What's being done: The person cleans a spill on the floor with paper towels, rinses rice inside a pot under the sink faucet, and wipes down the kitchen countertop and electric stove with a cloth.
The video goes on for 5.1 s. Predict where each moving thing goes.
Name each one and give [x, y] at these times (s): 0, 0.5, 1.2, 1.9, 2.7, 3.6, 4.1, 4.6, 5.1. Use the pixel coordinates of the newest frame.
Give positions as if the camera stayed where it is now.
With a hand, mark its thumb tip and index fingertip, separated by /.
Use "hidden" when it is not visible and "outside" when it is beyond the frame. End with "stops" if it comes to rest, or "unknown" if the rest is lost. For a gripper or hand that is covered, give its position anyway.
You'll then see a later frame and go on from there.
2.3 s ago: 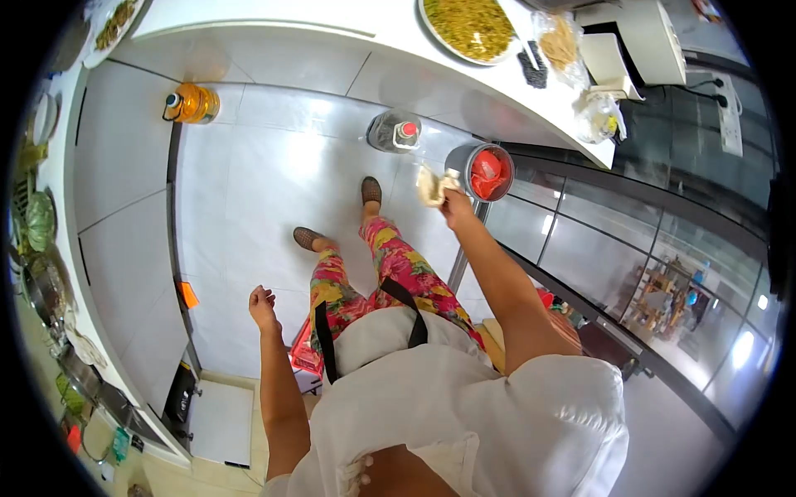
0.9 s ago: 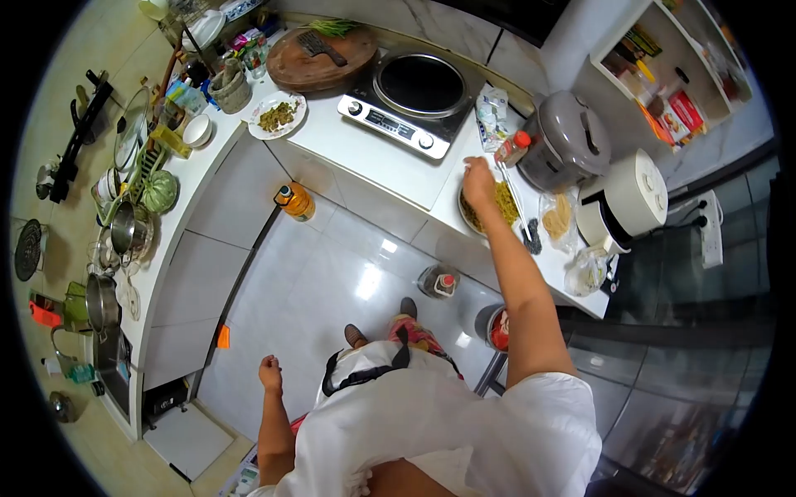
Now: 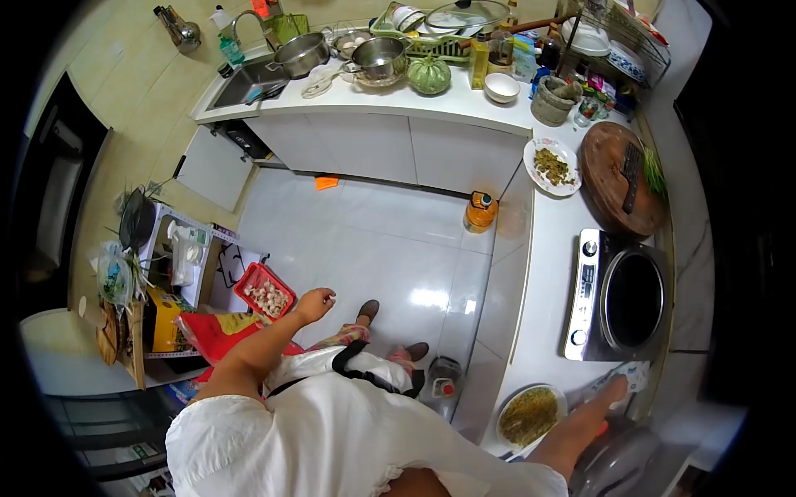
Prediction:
white and blue paper towel pack: [622, 379] [626, 379] [640, 368] [456, 273] [415, 259] [383, 252] [364, 246] [391, 275] [550, 357]
clean white paper towel: hidden hidden hidden hidden hidden hidden [412, 281] [460, 312] hidden
left hand: [333, 301]/[333, 296] [337, 301]/[337, 295] [482, 320]/[485, 311] [430, 267]/[423, 272] [394, 264]/[387, 269] [372, 257]/[364, 259] [354, 241]/[347, 246] [381, 267]/[372, 273] [545, 342]/[538, 336]
right hand: [620, 378]/[617, 381] [620, 378]/[617, 382] [645, 371]/[644, 371] [447, 280]/[446, 283] [399, 277]/[397, 278] [369, 280]/[367, 281] [429, 289]/[426, 290] [454, 325]/[465, 323] [525, 368]/[528, 353]

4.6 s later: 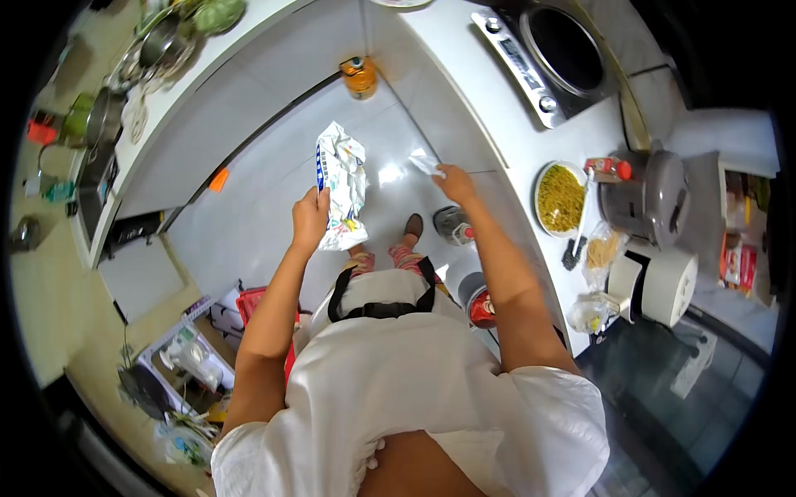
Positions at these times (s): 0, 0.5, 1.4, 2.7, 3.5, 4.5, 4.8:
white and blue paper towel pack: [341, 186] [551, 134] [581, 140] hidden hidden hidden hidden
left hand: [327, 189]/[324, 202] [537, 123]/[523, 123] [211, 270]/[216, 269] [81, 203]/[86, 199] [83, 179]/[87, 178] [85, 135]/[88, 133] [85, 141]/[86, 139]
right hand: [431, 177]/[438, 168] [531, 161]/[521, 147] [378, 84]/[382, 70] [87, 162]/[92, 163] [98, 153]/[98, 154] [87, 151]/[87, 152] [93, 151]/[94, 152]

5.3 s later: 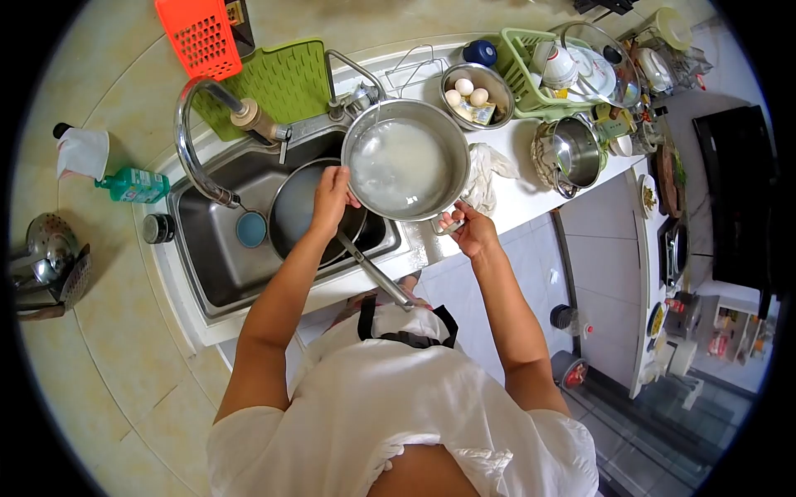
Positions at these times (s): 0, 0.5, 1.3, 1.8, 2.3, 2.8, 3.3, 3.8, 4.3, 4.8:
two-handled steel pot with rice: [405, 160] [409, 161] [409, 162] [408, 164] [405, 197] [469, 190] [486, 190] [476, 232] [478, 240] [483, 204]
left hand: [344, 166]/[349, 172] [339, 111]/[351, 118] [347, 94]/[355, 95] [343, 105]/[354, 109] [328, 139]/[337, 141] [409, 134]/[415, 134] [436, 131]/[443, 134] [419, 174]/[427, 177] [424, 182]/[428, 185] [416, 152]/[419, 157]
right hand: [462, 204]/[455, 203] [475, 198]/[463, 197] [475, 198]/[463, 197] [472, 197]/[470, 202] [489, 218]/[483, 222] [541, 222]/[534, 220] [545, 227]/[539, 225] [537, 264]/[529, 261] [538, 269]/[531, 268] [547, 220]/[536, 226]

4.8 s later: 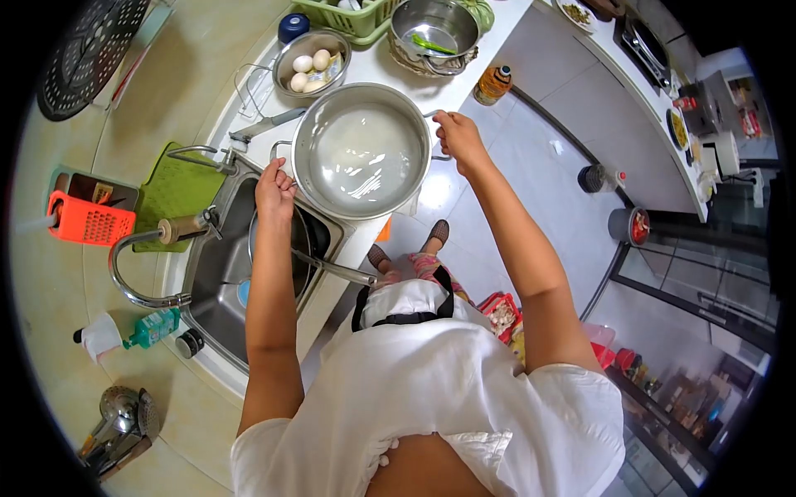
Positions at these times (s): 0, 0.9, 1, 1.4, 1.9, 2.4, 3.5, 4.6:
two-handled steel pot with rice: [361, 152] [372, 147] [374, 147] [376, 141] [378, 131] [380, 133] stops
white cleaning cloth: hidden [415, 200] [414, 202] [426, 216] [536, 170] [568, 164] [621, 115] [664, 56]
left hand: [275, 160]/[282, 160] [285, 172]/[297, 179] [288, 175]/[300, 181] [291, 172]/[302, 177] [296, 170]/[309, 176] [300, 175]/[304, 176] [639, 114]/[637, 108] [632, 41]/[625, 42]
right hand: [437, 114]/[433, 127] [414, 192]/[417, 180] [413, 199]/[412, 191] [448, 224]/[441, 220] [579, 185]/[569, 176] [602, 172]/[596, 167] [645, 139]/[646, 123] [662, 58]/[663, 53]

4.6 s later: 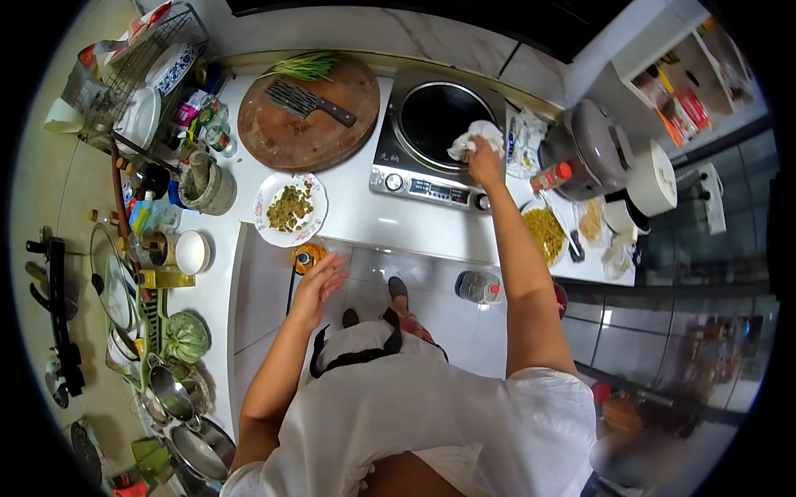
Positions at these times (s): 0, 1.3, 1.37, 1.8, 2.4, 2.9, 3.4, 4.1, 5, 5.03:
white cleaning cloth: [476, 140] [432, 141] [424, 130] [430, 141] [421, 121] [436, 137] [400, 95] [391, 145] [446, 131] [444, 125]
left hand: [330, 269]/[336, 255] [355, 236]/[358, 229] [356, 237]/[359, 230] [367, 222]/[368, 214] [376, 180]/[371, 175] [375, 183]/[364, 179] [378, 183]/[361, 179] [359, 194]/[353, 195] [372, 189]/[367, 187] [372, 188]/[367, 186]
right hand: [468, 154]/[471, 138] [443, 150]/[430, 143] [433, 142]/[421, 134] [437, 146]/[425, 142] [426, 129]/[418, 124] [448, 138]/[437, 130] [395, 98]/[390, 98] [405, 148]/[392, 135] [456, 147]/[453, 133] [454, 143]/[451, 128]

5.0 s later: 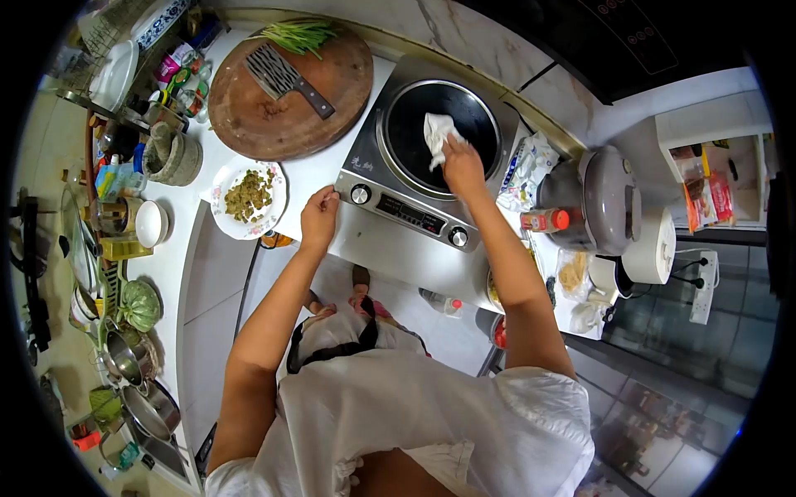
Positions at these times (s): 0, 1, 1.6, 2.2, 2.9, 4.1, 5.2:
white cleaning cloth: [438, 137] [399, 146] [473, 148] [404, 101] [498, 125] [386, 178] [395, 112]
right hand: [444, 160]/[446, 142] [408, 171]/[408, 159] [465, 172]/[480, 155] [404, 130]/[407, 114] [511, 145]/[507, 132] [398, 191]/[398, 193] [409, 122]/[405, 119]

